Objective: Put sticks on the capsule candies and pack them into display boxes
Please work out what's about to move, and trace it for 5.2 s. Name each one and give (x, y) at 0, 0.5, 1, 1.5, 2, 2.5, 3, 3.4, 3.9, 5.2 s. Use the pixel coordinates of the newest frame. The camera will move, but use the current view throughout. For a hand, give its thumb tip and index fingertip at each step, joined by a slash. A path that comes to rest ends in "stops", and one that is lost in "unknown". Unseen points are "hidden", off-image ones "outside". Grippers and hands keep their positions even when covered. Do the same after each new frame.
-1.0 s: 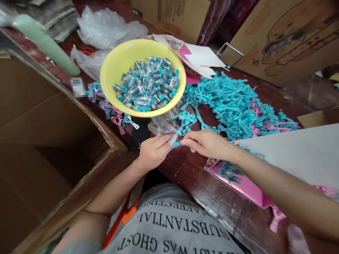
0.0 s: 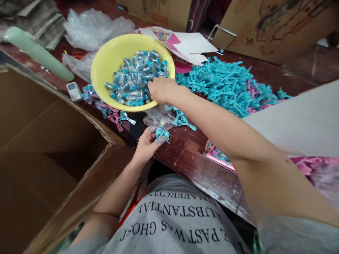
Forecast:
blue plastic stick: (162, 134) (192, 145) (206, 161) (256, 193) (240, 159) (301, 192) (244, 161) (234, 161) (251, 160) hidden
clear capsule candy with blue cap: (163, 125) (194, 131) (213, 154) (265, 196) (248, 161) (318, 194) (249, 163) (237, 156) (267, 155) hidden
clear capsule candy with blue cap: hidden (209, 144) (224, 166) (250, 178) (283, 193) (326, 213) (292, 187) (276, 175) (260, 163) hidden
left hand: (169, 136)/(161, 129) (200, 152)/(189, 144) (211, 170)/(206, 163) (251, 198)/(248, 178) (233, 157)/(233, 155) (260, 176)/(266, 177) (242, 152)/(244, 132) (235, 144)/(234, 130) (228, 145)/(229, 123) (198, 128)/(202, 120)
right hand: (148, 92)/(151, 94) (210, 149)/(213, 136) (225, 171)/(220, 165) (268, 207)/(267, 186) (250, 165)/(245, 157) (312, 214)/(314, 179) (259, 170)/(254, 161) (245, 160)/(245, 153) (305, 162)/(297, 143) (276, 157)/(309, 131)

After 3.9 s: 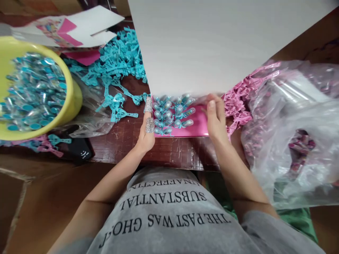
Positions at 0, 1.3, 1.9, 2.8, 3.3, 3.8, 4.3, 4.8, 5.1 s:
blue plastic stick: hidden (114, 109) (116, 126) (97, 143) (99, 145) (85, 145) (95, 149) (128, 151) (144, 158)
clear capsule candy with blue cap: hidden hidden hidden (94, 137) (98, 140) (77, 138) (91, 138) (131, 140) (153, 156)
clear capsule candy with blue cap: hidden hidden hidden hidden hidden hidden (96, 147) (137, 152) (155, 162)
left hand: (148, 122)/(146, 100) (134, 117)/(136, 107) (114, 138)/(119, 135) (96, 146)/(103, 144) (92, 150)/(99, 146) (86, 148)/(93, 142) (92, 153)/(103, 148) (131, 156)/(134, 149) (146, 160)/(148, 157)
right hand: (208, 105)/(206, 89) (171, 115)/(170, 79) (51, 102)/(56, 103) (92, 141)/(91, 140) (87, 143)/(103, 146) (53, 115)/(53, 112) (100, 148)/(94, 145) (136, 156)/(133, 148) (154, 156)/(159, 166)

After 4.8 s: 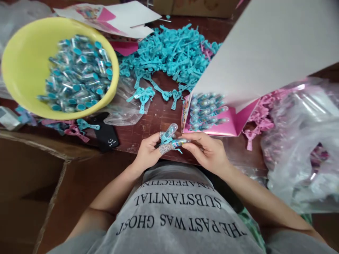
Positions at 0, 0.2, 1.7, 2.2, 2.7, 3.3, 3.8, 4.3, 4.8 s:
pink display box with white lid: (230, 92) (230, 92) (230, 90) (234, 89) (238, 88) (232, 86) stops
blue plastic stick: (168, 140) (186, 149) (206, 122) hidden hidden hidden hidden hidden hidden
clear capsule candy with blue cap: (172, 130) (195, 148) (213, 119) hidden hidden hidden hidden hidden hidden
clear capsule candy with blue cap: (181, 142) (197, 154) hidden hidden hidden hidden hidden hidden hidden
pink plastic stick: (250, 136) (250, 136) (250, 136) (250, 136) (250, 136) (253, 131) (245, 148) (259, 167) (238, 160)
clear capsule candy with pink cap: hidden hidden hidden hidden hidden hidden outside (279, 173) (254, 164)
left hand: (174, 145)/(173, 140) (187, 151)/(188, 149) (191, 129)/(188, 113) unknown
right hand: (184, 145)/(180, 137) (202, 147)/(199, 158) (216, 126)/(217, 122) (236, 130)/(248, 113) (225, 135)/(248, 107) (305, 149)/(298, 144) (338, 168)/outside (279, 178)/(273, 166) (264, 166)/(250, 163)

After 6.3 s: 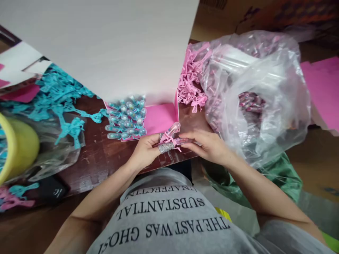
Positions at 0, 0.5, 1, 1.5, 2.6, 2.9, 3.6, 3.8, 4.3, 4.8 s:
pink plastic stick: (169, 139) (160, 143) (152, 105) hidden (160, 111) stops
clear capsule candy with pink cap: (174, 129) (175, 139) (159, 100) (147, 96) (153, 114) stops
clear capsule candy with pink cap: (183, 141) (174, 145) hidden hidden hidden hidden hidden hidden hidden hidden
pink plastic stick: hidden hidden hidden hidden (202, 95) (197, 105) (203, 132) (202, 136) (193, 131) (183, 139)
clear capsule candy with pink cap: hidden hidden hidden hidden hidden (262, 106) (214, 131) (210, 135) (200, 125) (187, 127)
clear capsule candy with pink cap: hidden hidden hidden hidden hidden hidden hidden hidden (260, 104) (239, 115)
pink plastic stick: hidden hidden hidden hidden hidden (197, 107) (187, 118) stops
left hand: (176, 145)/(175, 140) (160, 145)/(162, 138) (136, 112)/(140, 104) (133, 113)/(141, 103) (203, 101)/(205, 100) (189, 111)/(196, 102) (192, 132)/(201, 134) (195, 134)/(201, 136) (191, 133)/(193, 131) (193, 142)/(187, 142)
right hand: (182, 147)/(176, 139) (169, 149)/(168, 140) (158, 103)/(158, 102) (150, 102)/(153, 101) (258, 94)/(253, 96) (253, 108)/(250, 102) (215, 137)/(210, 130) (214, 139)/(208, 134) (248, 104)/(245, 101) unknown

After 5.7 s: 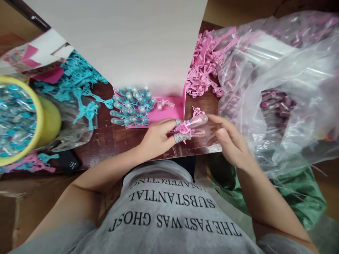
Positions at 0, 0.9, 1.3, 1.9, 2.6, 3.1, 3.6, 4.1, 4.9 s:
pink display box with white lid: (149, 81) (149, 81) (149, 81) (149, 81) (149, 81) (149, 81) (149, 81) (149, 81) (161, 84)
pink plastic stick: (167, 104) hidden hidden hidden (168, 109) (162, 104) (156, 100) (161, 94) (157, 98)
clear capsule candy with pink cap: (160, 106) hidden hidden hidden (160, 111) (161, 107) (160, 88) (169, 78) (160, 93)
pink plastic stick: (184, 129) (201, 93) (193, 93) (197, 92) (211, 107) (201, 106) stops
clear capsule candy with pink cap: (198, 121) (228, 91) (220, 91) (224, 92) (229, 101) hidden hidden hidden hidden
clear capsule candy with pink cap: (198, 133) hidden hidden hidden (229, 106) hidden hidden hidden hidden
left hand: (188, 134)/(180, 135) (163, 115)/(169, 105) (163, 102)/(164, 96) (165, 103)/(166, 97) (161, 100)/(162, 96) (150, 106)/(154, 104) (149, 106)/(156, 101) (152, 103)/(154, 110) (111, 109)/(129, 107)
right hand: (211, 131)/(202, 120) (205, 99)/(212, 86) (199, 99)/(206, 86) (204, 97)/(210, 88) (217, 105)/(230, 99) (161, 104)/(162, 105) (162, 96)/(165, 92) (163, 112)/(167, 69) (167, 101)/(167, 96)

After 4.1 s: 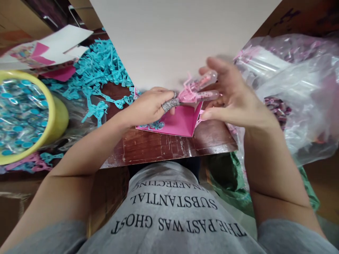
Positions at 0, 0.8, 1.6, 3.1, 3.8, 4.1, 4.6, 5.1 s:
pink plastic stick: (188, 95) (174, 99) (188, 93) hidden hidden hidden hidden hidden
clear capsule candy with pink cap: (207, 79) (178, 94) (185, 93) hidden hidden hidden hidden hidden
pink plastic stick: (219, 107) (219, 107) (219, 107) (186, 97) (184, 95) (184, 94) hidden hidden
clear capsule candy with pink cap: hidden hidden hidden (195, 91) (192, 92) (192, 89) (191, 88) (186, 88)
left hand: (174, 103)/(173, 110) (127, 108)/(141, 107) (165, 118)/(168, 95) (167, 109)/(175, 106) (168, 110)/(176, 105) (169, 108)/(174, 106) (176, 95)/(187, 92) (169, 95)/(179, 91)
right hand: (189, 110)/(195, 73) (180, 103)/(180, 98) (226, 90)/(226, 83) (198, 95)/(196, 96) (193, 94)/(194, 97) (198, 92)/(194, 89) (193, 91)/(189, 88) (190, 86)/(185, 83)

